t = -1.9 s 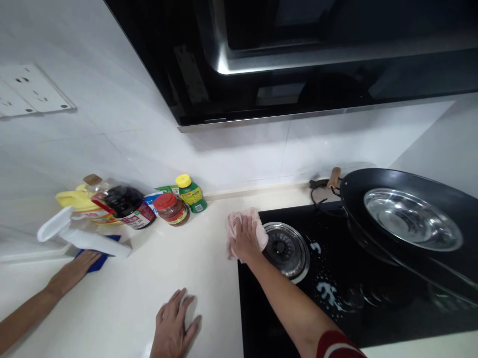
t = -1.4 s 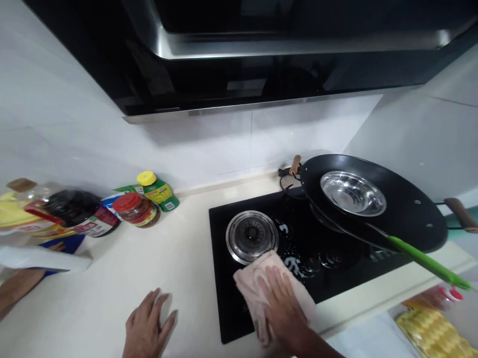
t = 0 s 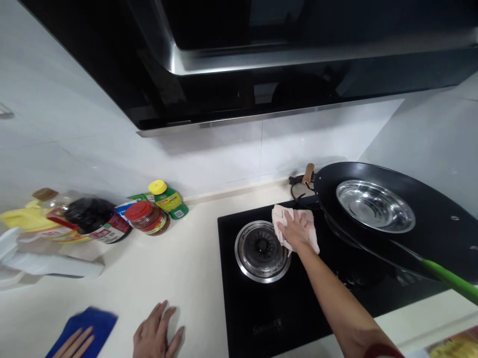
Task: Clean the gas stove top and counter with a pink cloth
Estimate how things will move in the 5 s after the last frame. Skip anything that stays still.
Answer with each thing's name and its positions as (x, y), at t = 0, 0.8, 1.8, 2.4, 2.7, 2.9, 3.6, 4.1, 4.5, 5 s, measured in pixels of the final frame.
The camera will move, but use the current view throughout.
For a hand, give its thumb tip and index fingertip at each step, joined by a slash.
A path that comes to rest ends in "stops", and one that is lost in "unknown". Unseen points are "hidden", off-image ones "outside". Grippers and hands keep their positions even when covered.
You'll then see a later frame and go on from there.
pink cloth: (294, 228) (297, 251) (244, 299) (224, 267) (237, 225) (263, 216) (303, 256) (283, 231) stops
right hand: (280, 223)/(286, 212) (285, 248)/(283, 235) (234, 290)/(232, 273) (237, 283)/(237, 281) (242, 232)/(243, 235) (260, 225)/(260, 229) (283, 245)/(282, 247) (262, 234)/(262, 235) (261, 238)/(260, 234) (261, 232)/(260, 228)

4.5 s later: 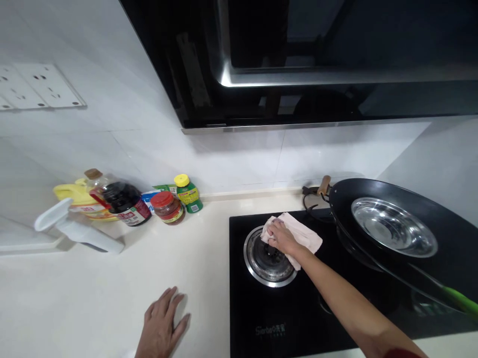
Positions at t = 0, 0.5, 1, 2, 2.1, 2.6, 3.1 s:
pink cloth: (293, 238) (292, 238) (292, 238) (297, 236) (298, 239) (302, 249) (309, 238)
right hand: (270, 241)/(270, 237) (271, 235)/(270, 231) (272, 234)/(267, 229) (281, 230)/(278, 225) (284, 233)/(280, 230) (290, 253)/(283, 242) (296, 235)/(299, 224)

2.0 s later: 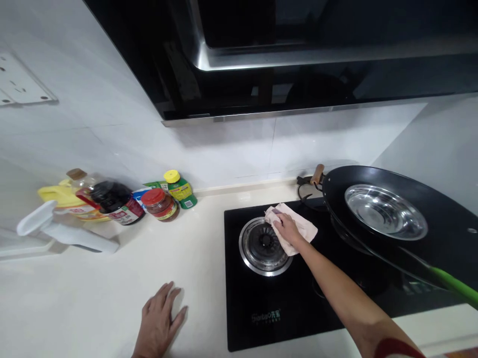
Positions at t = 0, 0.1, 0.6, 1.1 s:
pink cloth: (291, 227) (292, 229) (297, 238) (303, 228)
right hand: (276, 221)/(272, 217) (278, 224)/(274, 221) (284, 244)/(278, 233) (290, 225)/(293, 215)

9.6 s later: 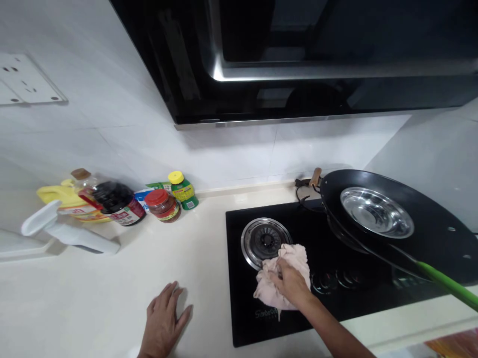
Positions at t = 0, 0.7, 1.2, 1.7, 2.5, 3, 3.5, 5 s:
pink cloth: (282, 277) (255, 258) (236, 245) (237, 219) (246, 205) (213, 245) (212, 316) (73, 330)
left hand: (186, 306)/(182, 291) (187, 306)/(183, 291) (231, 269)/(229, 248) (247, 223)/(245, 213) (261, 213)/(257, 203) (226, 259)/(223, 240) (225, 334)/(229, 309) (89, 319)/(80, 309)

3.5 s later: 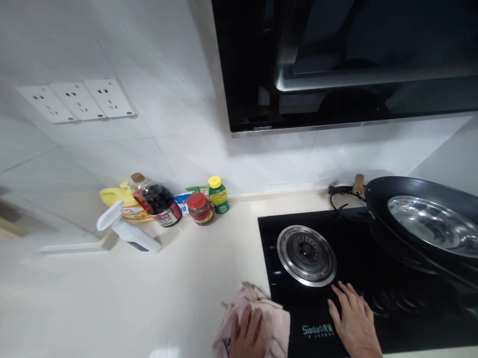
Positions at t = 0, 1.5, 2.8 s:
pink cloth: (252, 323) (128, 319) (256, 323)
left hand: (266, 344)/(270, 318) (141, 310)/(131, 300) (283, 341)/(274, 306)

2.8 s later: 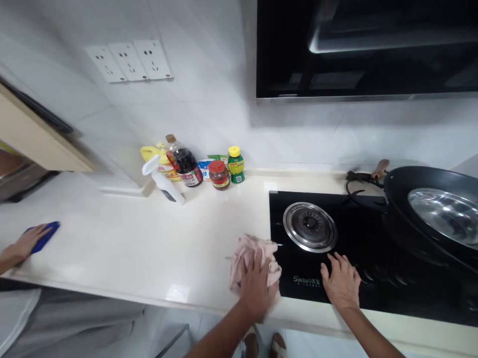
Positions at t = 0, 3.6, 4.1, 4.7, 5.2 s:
pink cloth: (254, 265) (259, 312) (270, 315) (267, 313) (271, 315)
left hand: (274, 280)/(271, 256) (270, 310)/(245, 311) unknown
right hand: (324, 264)/(327, 255) (327, 268)/(329, 259) (299, 336)/(284, 322) (300, 333)/(284, 316) (287, 315)/(279, 291)

